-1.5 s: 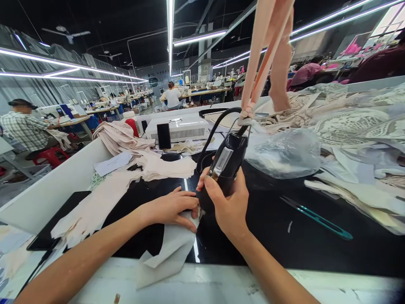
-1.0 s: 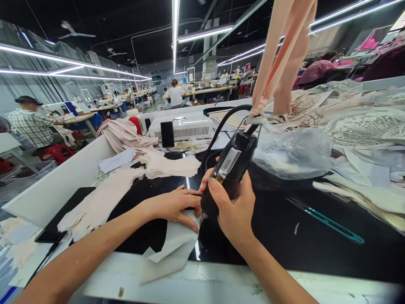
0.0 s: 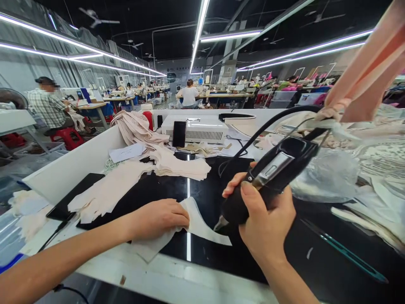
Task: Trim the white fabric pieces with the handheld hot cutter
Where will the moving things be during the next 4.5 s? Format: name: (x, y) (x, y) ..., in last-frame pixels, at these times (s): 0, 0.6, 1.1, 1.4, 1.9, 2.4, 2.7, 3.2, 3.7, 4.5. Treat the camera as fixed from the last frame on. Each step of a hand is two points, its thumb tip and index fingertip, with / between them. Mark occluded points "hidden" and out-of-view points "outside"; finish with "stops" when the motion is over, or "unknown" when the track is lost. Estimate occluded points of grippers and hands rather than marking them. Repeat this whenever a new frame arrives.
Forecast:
black handheld hot cutter: (269, 179) (269, 176) (276, 193) (262, 178) (227, 153) (225, 155) (223, 156) (230, 158) (242, 159) (235, 163)
white fabric piece: (184, 221) (185, 228) (186, 233) (187, 235) (185, 235) (182, 236) (182, 237) (182, 235) (182, 233) (183, 236)
left hand: (177, 221)/(187, 233) (188, 203)/(195, 207) (185, 210)/(195, 211) (186, 211)/(195, 213) (186, 211)/(193, 213) (183, 211)/(191, 213) (183, 211)/(191, 213) (184, 211)/(190, 214) (189, 212)/(191, 214) (194, 220)/(195, 222)
right hand: (239, 176)/(245, 177) (234, 177)/(248, 171) (239, 189)/(258, 178) (233, 175)/(250, 164) (202, 153)/(214, 156) (201, 157)/(210, 159) (201, 158)/(209, 160) (206, 160)/(216, 162) (215, 158)/(231, 157) (211, 163)/(221, 165)

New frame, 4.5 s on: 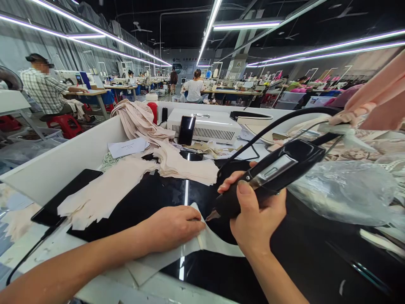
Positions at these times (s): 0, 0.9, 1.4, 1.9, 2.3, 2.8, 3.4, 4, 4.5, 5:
black handheld hot cutter: (269, 177) (284, 182) (318, 204) (310, 204) (290, 195) (291, 194) (271, 185) (292, 177) (316, 183) (316, 183)
white fabric piece: (187, 247) (189, 244) (185, 223) (178, 218) (180, 220) (180, 220) (179, 220) (189, 242) (187, 228) (189, 162)
left hand: (200, 230)/(199, 230) (194, 229)/(202, 228) (211, 240)/(206, 243) (203, 240)/(203, 244) (204, 245)/(207, 246) (206, 245)/(211, 246) (210, 250)/(213, 244) (207, 230)/(203, 227) (205, 185)/(206, 184) (184, 141)/(181, 140)
right hand: (236, 174)/(244, 175) (250, 181)/(256, 180) (277, 200)/(285, 192) (266, 199)/(277, 202) (257, 194)/(262, 195) (256, 191)/(263, 192) (237, 184)/(249, 185) (264, 181)/(271, 171) (201, 225)/(199, 206) (211, 158)/(211, 159)

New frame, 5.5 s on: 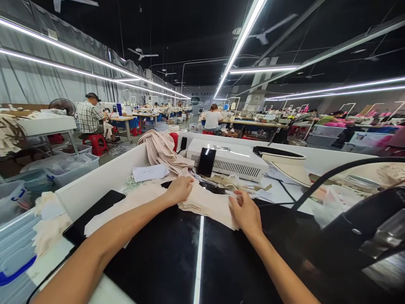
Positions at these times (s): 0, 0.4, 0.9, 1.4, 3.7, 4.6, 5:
white fabric piece: hidden hidden hidden hidden (186, 260) (206, 290) (190, 275)
left hand: (197, 187)/(194, 181) (199, 182)/(203, 179) (201, 200)/(200, 189) (165, 181)/(162, 174) (214, 252)/(200, 235) (218, 295)/(218, 259) (176, 252)/(184, 245)

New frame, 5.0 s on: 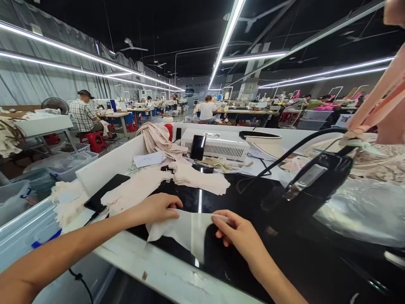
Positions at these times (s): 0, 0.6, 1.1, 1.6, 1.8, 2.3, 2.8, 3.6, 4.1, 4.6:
black handheld hot cutter: (311, 187) (311, 187) (311, 187) (309, 185) (287, 185) (272, 217) (273, 218) (270, 216) (267, 217) (266, 218)
white fabric piece: (187, 230) (193, 225) (198, 222) (199, 226) (200, 227) (196, 228) stops
left hand: (176, 215)/(181, 211) (195, 239)/(199, 232) (197, 241)/(200, 234) (204, 248)/(206, 242) (212, 258)/(212, 248) (227, 268)/(215, 267) (227, 280)/(218, 265) (227, 265)/(218, 265) (222, 254)/(220, 258) (214, 257)/(223, 269)

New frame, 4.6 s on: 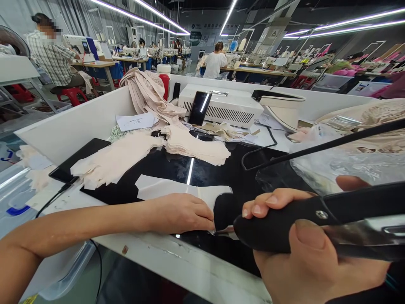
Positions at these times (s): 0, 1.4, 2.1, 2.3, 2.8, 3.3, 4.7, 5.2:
black handheld hot cutter: (326, 224) (343, 216) (371, 224) outside outside outside outside outside
white fabric piece: (187, 194) (185, 194) (187, 197) (185, 208) (178, 210) (177, 208) (178, 210) (184, 214)
left hand: (203, 223)/(211, 233) (201, 224)/(209, 232) (195, 219)/(209, 229) (187, 230)/(202, 246) (224, 233)/(226, 223) (218, 229)/(223, 219) (215, 225)/(226, 219) (208, 221)/(207, 218)
right hand: (280, 201)/(336, 178) (273, 190)/(330, 176) (278, 202)/(329, 184) (315, 199)/(382, 180) (320, 173)/(325, 177) (314, 176)/(325, 182) (311, 179)/(338, 172) (308, 177)/(350, 175)

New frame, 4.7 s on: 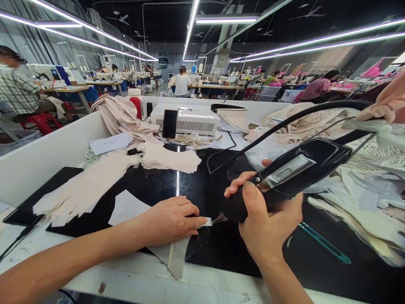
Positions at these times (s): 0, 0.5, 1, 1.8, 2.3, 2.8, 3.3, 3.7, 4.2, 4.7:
black handheld hot cutter: (287, 176) (287, 175) (267, 168) (283, 174) (290, 178) (294, 178) (283, 179) (289, 190) (284, 200) (274, 195)
white fabric piece: (161, 225) (167, 228) (168, 227) (168, 227) (167, 227) (166, 226) (161, 224) (160, 215) (159, 213) (162, 211)
left hand: (197, 231)/(205, 222) (190, 229)/(189, 226) (191, 229)/(192, 225) (191, 228)/(190, 225) (191, 228)/(189, 225) (190, 227)/(188, 226) (172, 228)/(185, 230) (164, 231)/(182, 231) (167, 226)/(182, 226) (196, 275)/(195, 225)
right hand: (240, 174)/(260, 165) (238, 173)/(264, 166) (221, 169)/(245, 159) (234, 171)/(259, 161) (237, 176)/(263, 166) (237, 175)/(262, 169) (232, 175)/(261, 166) (232, 182)/(263, 178) (222, 187)/(261, 184) (222, 187)/(254, 181)

